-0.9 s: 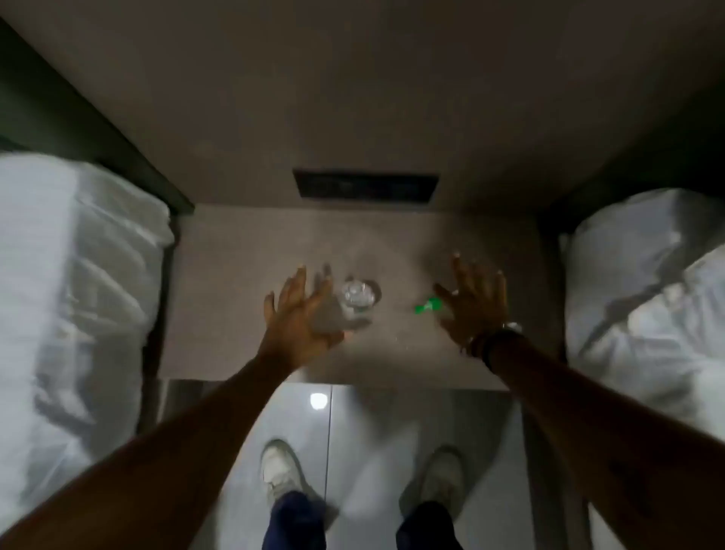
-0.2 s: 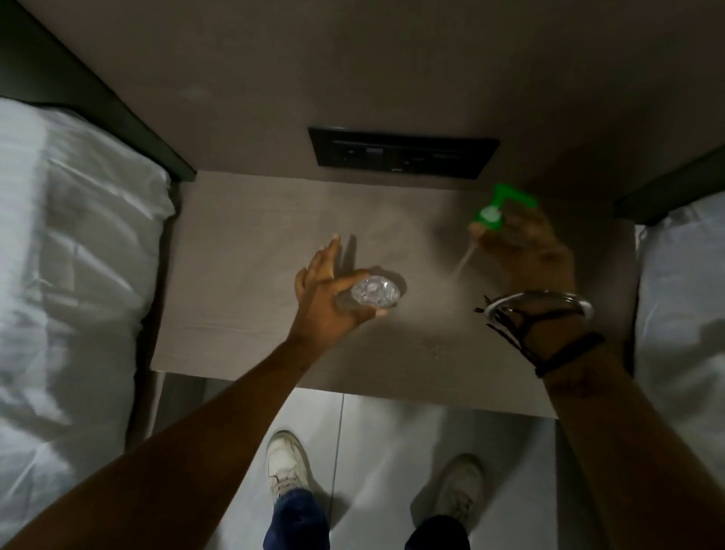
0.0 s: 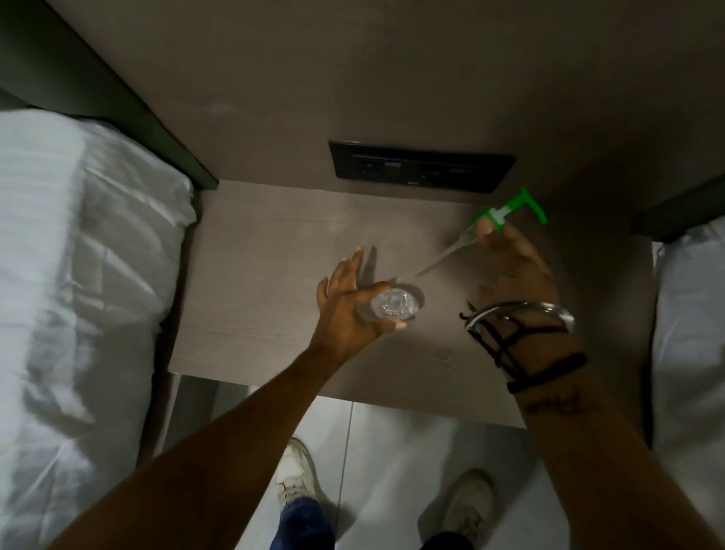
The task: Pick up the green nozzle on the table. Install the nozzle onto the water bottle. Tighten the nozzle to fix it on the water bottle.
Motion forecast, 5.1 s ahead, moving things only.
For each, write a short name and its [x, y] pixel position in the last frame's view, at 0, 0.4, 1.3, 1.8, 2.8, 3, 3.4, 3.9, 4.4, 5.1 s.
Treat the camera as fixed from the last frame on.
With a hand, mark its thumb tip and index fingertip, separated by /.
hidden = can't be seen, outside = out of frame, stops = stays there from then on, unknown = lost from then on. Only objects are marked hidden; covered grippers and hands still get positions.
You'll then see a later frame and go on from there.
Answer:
green pump nozzle with tube: [498, 215] [443, 208] [372, 259] [363, 257] [369, 263] [374, 255] [376, 257] [376, 255] [370, 259] [373, 262]
left hand: [405, 326]/[394, 284] [398, 292]/[386, 255] [375, 282]/[365, 255] [365, 285]/[353, 251] [369, 288]/[359, 252] [380, 282]/[369, 247] [379, 286]/[369, 254] [373, 285]/[366, 249] stops
right hand: [478, 230]/[486, 214] [421, 228]/[447, 198] [353, 287]/[370, 232] [351, 278]/[358, 249] [342, 287]/[371, 240] [360, 271]/[369, 244] [361, 277]/[372, 255] [345, 281]/[377, 242] [338, 276]/[376, 248] [343, 279]/[379, 247]

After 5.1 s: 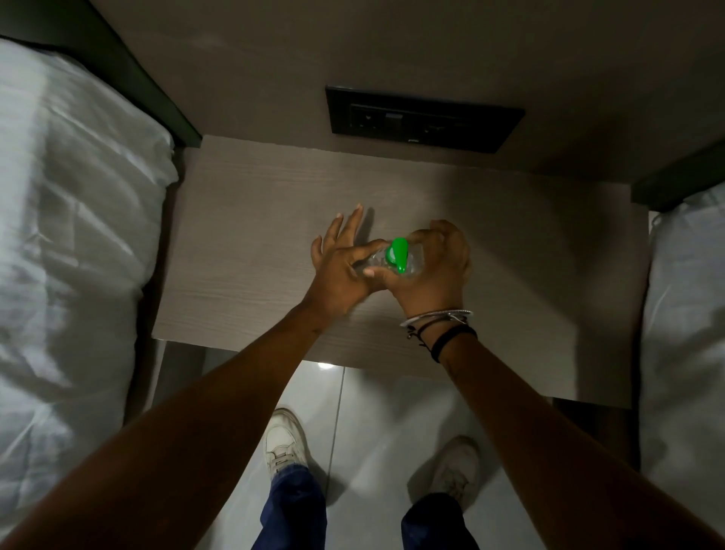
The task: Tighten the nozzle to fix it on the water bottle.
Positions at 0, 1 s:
right hand: [366, 269]/[405, 240] [398, 260]/[405, 236]

